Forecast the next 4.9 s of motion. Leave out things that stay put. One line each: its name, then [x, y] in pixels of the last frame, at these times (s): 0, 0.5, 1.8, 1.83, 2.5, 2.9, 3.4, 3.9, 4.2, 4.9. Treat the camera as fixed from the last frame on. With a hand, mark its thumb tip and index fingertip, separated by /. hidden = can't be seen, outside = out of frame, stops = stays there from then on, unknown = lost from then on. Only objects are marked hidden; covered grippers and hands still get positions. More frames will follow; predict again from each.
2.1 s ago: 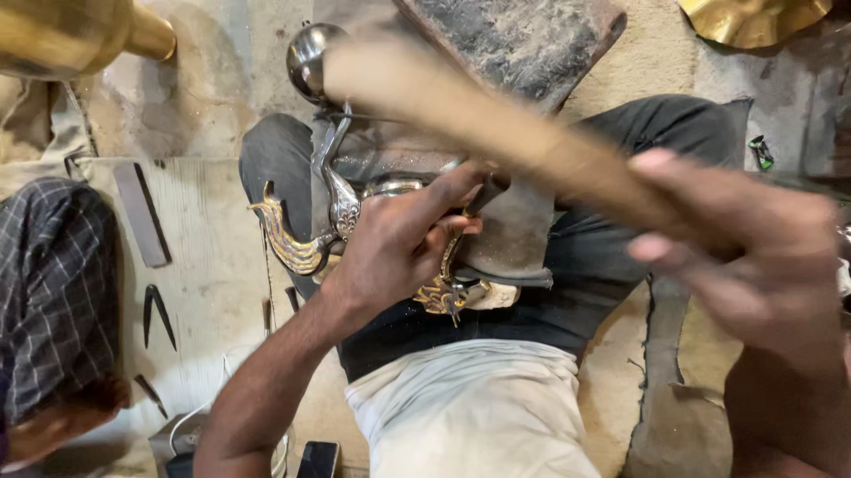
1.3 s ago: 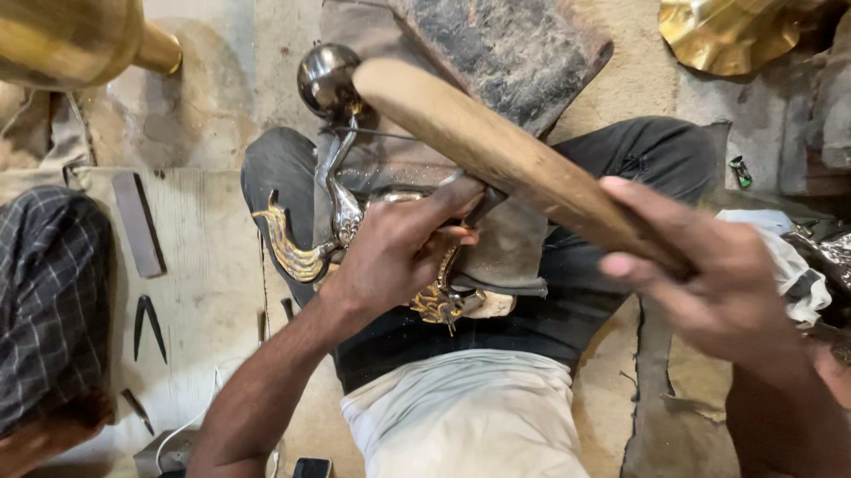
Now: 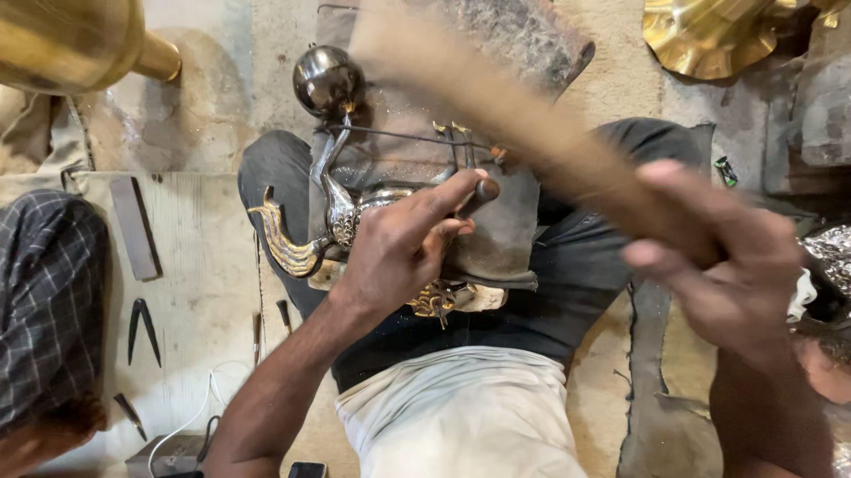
flat wooden mallet stick: [539, 130] [519, 172] [600, 134] [611, 134] [566, 164] [593, 131] [510, 167] [515, 165] [530, 161] [517, 166]
dark metal chisel: [473, 202] [473, 208] [470, 218] [469, 218] [447, 203] [476, 206] [473, 207] stops
left hand: [435, 224]/[472, 166] [433, 225]/[473, 179] [430, 238]/[472, 185] [430, 238]/[473, 185] [441, 230]/[456, 168] [443, 227]/[485, 170] [436, 229]/[476, 180] [436, 228]/[475, 171] stops
right hand: [628, 246]/[653, 180] [605, 261]/[615, 190] [609, 273]/[647, 189] [601, 276]/[636, 191] [613, 293]/[652, 219] [626, 247]/[663, 184] [575, 255]/[596, 180] [591, 257]/[616, 188] [598, 257]/[618, 192] [588, 265]/[614, 189]

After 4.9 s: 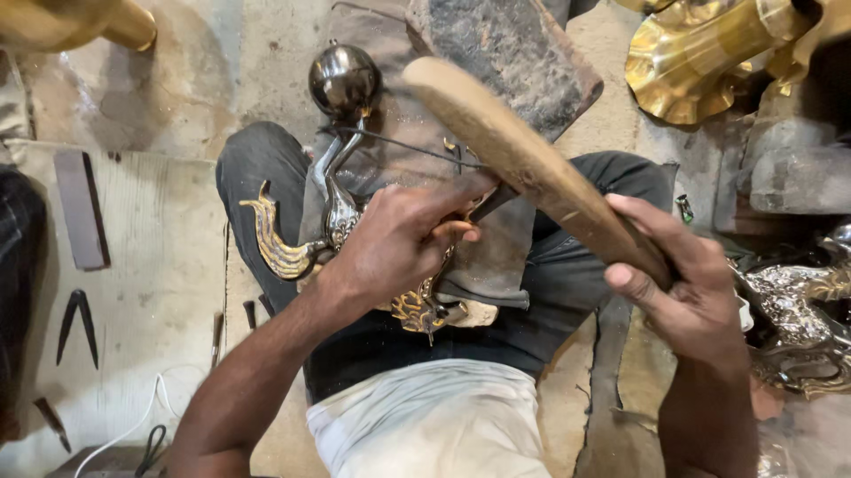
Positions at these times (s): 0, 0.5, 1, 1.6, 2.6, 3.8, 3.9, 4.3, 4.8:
flat wooden mallet stick: [539, 170] [541, 176] [660, 124] [770, 84] [567, 142] [555, 167] [656, 105] [563, 161] [718, 26]
dark metal chisel: [488, 204] [489, 205] [487, 201] [485, 194] [485, 192] [479, 191] [479, 189] [458, 181] [461, 166]
left hand: [452, 225]/[500, 168] [460, 223]/[499, 174] [449, 225]/[488, 174] [453, 218]/[488, 162] [452, 213]/[490, 162] [454, 213]/[485, 160] [452, 213]/[485, 155] [464, 202]/[462, 145] [456, 200]/[462, 133]
right hand: [608, 273]/[639, 197] [614, 280]/[641, 214] [659, 251]/[710, 178] [660, 248]/[721, 156] [635, 263]/[663, 197] [629, 271]/[656, 198] [651, 268]/[694, 190] [633, 274]/[663, 190] [593, 161]/[617, 133]

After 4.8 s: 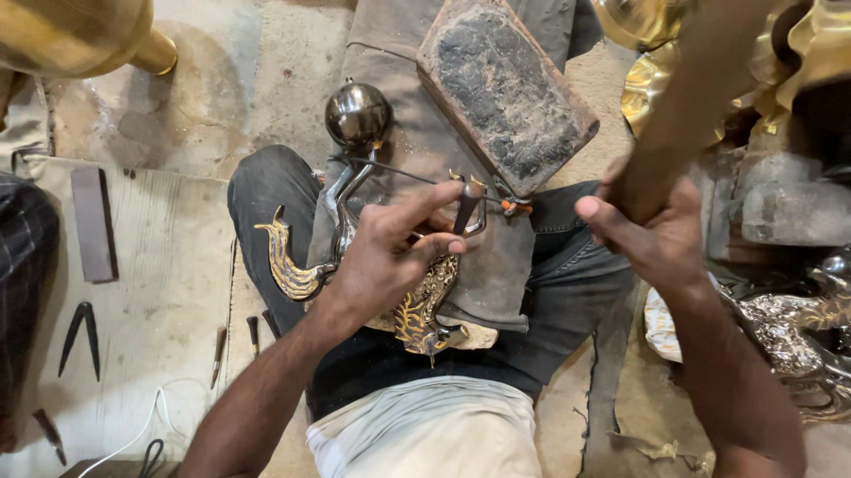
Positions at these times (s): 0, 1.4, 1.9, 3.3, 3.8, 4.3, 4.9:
flat wooden mallet stick: [691, 96] [526, 185] [517, 186] [683, 174] [601, 271] [571, 308] [550, 307]
dark metal chisel: [465, 212] [466, 221] [467, 221] [439, 223] [473, 297] [485, 296] [481, 299]
left hand: [460, 242]/[466, 184] [462, 239]/[468, 192] [464, 240]/[467, 193] [430, 264]/[444, 209] [449, 303]/[494, 285] [440, 291]/[498, 277] [450, 302]/[495, 285]
right hand: [585, 206]/[606, 182] [599, 193]/[590, 156] [591, 202]/[586, 168] [623, 247]/[647, 228] [568, 357]/[617, 315] [554, 398]/[575, 349] [530, 383]/[546, 354]

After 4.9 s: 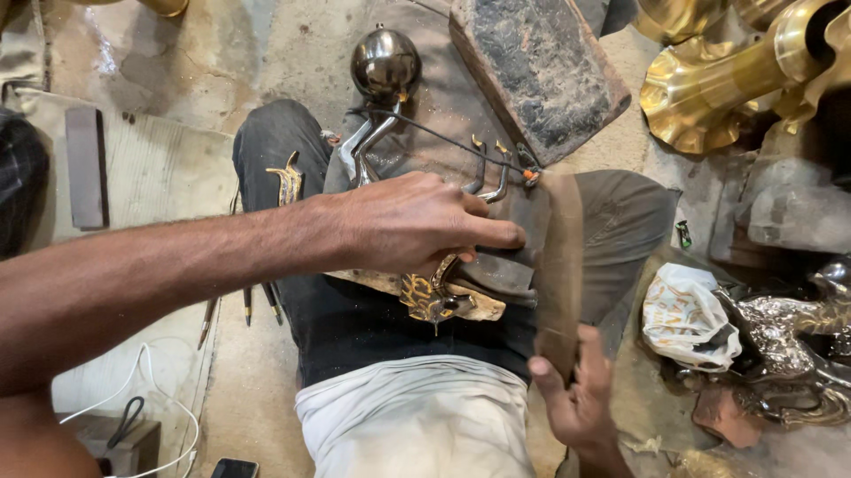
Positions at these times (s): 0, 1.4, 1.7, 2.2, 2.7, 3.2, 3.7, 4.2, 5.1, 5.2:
flat wooden mallet stick: [561, 281] [618, 305] [710, 366] [693, 338] [685, 272] [726, 298] [646, 269] [577, 261] [738, 294] [634, 260]
dark metal chisel: [503, 254] [515, 260] [517, 264] [518, 264] [524, 242] [524, 256] [528, 253] [518, 247] [529, 245] [525, 243]
left hand: [467, 255]/[520, 239] [476, 253]/[521, 241] [475, 261]/[520, 249] [475, 260]/[527, 247] [492, 238]/[537, 235] [482, 255]/[533, 240] [482, 251]/[533, 236] [484, 255]/[533, 234] [490, 256]/[530, 231] [492, 256]/[534, 231]
right hand: [534, 357]/[552, 330] [555, 369]/[565, 340] [564, 370]/[571, 341] [552, 367]/[563, 339] [573, 300]/[598, 299] [567, 273]/[588, 282] [577, 275]/[594, 271] [570, 264]/[587, 268] [584, 254]/[607, 253] [573, 261]/[589, 253]

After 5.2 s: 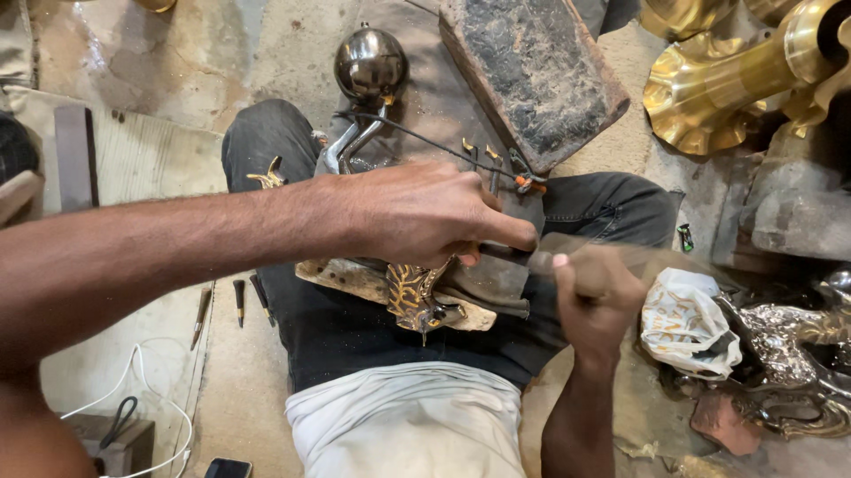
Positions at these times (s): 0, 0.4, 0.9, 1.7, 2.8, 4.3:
flat wooden mallet stick: [625, 270] [698, 283] [596, 254] [575, 265] [613, 251] [751, 337]
right hand: [563, 269]/[579, 261] [571, 264]/[595, 260] [572, 260]/[589, 260] [575, 262]/[598, 257] [570, 276]/[593, 271] [603, 351]/[646, 313]

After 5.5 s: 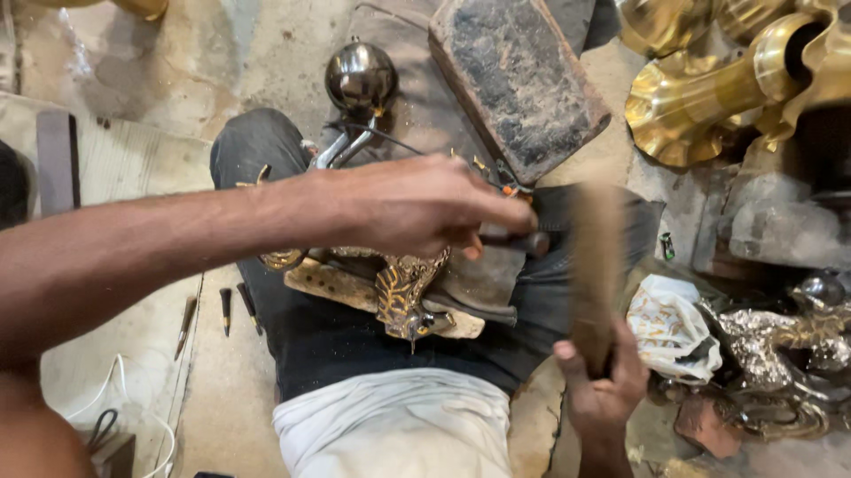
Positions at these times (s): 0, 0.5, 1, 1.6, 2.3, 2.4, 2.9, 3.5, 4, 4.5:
flat wooden mallet stick: [596, 276] [581, 261] [624, 241] [582, 239] [557, 234] [558, 230] [498, 212] [426, 221] [417, 217] [428, 214]
dark metal chisel: [512, 240] [505, 252] hidden hidden hidden hidden [344, 257] [366, 252] [367, 248] [367, 245]
left hand: [481, 256]/[532, 235] [468, 268]/[527, 240] [381, 466]/[392, 453] outside outside [352, 391]/[340, 384] [346, 272]/[343, 243] [373, 255]/[360, 231] [377, 253]/[365, 228] [372, 251]/[364, 225]
right hand: [560, 345]/[603, 313] [566, 345]/[601, 312] [569, 329]/[584, 308] [537, 332]/[550, 316] [510, 344]/[533, 318] [515, 343]/[541, 316] [540, 328]/[580, 269] [579, 322]/[582, 239] [559, 290]/[563, 204] [559, 292]/[569, 208]

